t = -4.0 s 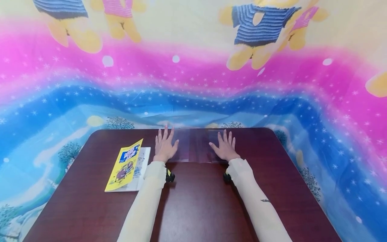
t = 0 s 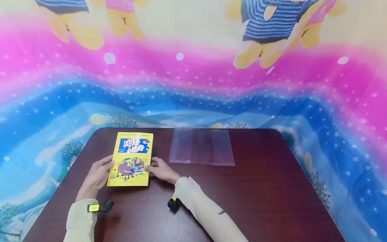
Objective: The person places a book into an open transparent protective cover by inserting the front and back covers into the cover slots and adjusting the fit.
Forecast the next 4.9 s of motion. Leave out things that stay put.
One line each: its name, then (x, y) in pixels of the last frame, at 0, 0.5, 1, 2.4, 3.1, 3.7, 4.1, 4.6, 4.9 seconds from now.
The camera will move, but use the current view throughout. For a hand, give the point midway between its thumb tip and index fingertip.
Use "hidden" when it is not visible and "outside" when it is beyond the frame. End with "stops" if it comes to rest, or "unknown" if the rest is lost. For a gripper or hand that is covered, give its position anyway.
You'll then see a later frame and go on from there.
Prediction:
yellow paperback book: (131, 159) (138, 160) (151, 160) (195, 151) (211, 146) (216, 146) stops
left hand: (116, 158) (124, 159) (136, 161) (182, 148) (198, 144) (205, 144) (208, 144) (208, 146) (206, 147)
right hand: (146, 165) (154, 163) (166, 161) (209, 152) (226, 148) (231, 146) (233, 146) (232, 147) (229, 148)

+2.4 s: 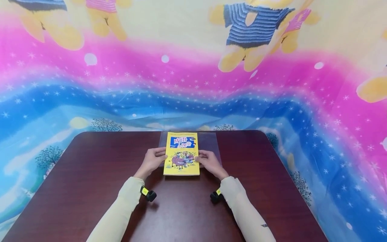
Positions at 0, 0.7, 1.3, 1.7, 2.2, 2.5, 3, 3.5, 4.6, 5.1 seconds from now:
yellow paperback book: (182, 154) (198, 149) (203, 148) (206, 147) (205, 148) (203, 148) (202, 150) stops
left hand: (169, 151) (186, 147) (192, 147) (195, 147) (196, 149) (194, 150) (192, 153) (190, 156) (190, 155) (180, 146)
right hand: (196, 154) (213, 150) (218, 148) (220, 147) (219, 149) (217, 150) (214, 151) (214, 152) (215, 148) (210, 138)

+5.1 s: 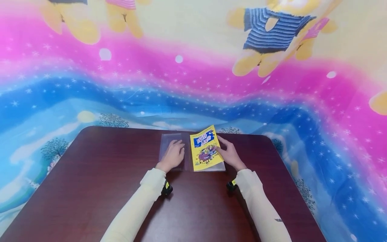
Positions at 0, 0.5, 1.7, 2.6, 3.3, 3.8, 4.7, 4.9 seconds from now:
left hand: (187, 147) (178, 148) stops
right hand: (218, 141) (209, 138) (186, 146) (190, 146) (190, 148) (188, 149) stops

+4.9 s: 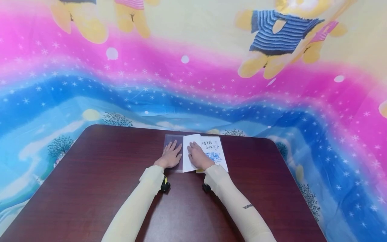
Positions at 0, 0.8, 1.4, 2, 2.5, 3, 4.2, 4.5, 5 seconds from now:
right hand: (189, 150) (188, 150) (187, 150) (194, 144) (197, 143) (197, 144) (193, 145) stops

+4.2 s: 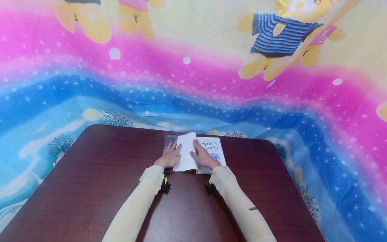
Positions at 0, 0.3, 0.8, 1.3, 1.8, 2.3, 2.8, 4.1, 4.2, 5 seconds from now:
right hand: (194, 146) (193, 145) (194, 148) (192, 149) (190, 151) (189, 151) (187, 151) (191, 153) (190, 153) (187, 154)

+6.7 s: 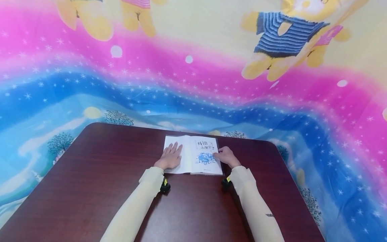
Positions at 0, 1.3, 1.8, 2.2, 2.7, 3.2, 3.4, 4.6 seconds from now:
yellow paperback book: (194, 155) (195, 155) (195, 155) (195, 156) (195, 155) (195, 153) (193, 152) (186, 152)
right hand: (217, 155) (216, 155) (218, 150) (218, 153) (218, 152) (213, 142) (207, 138) (192, 137)

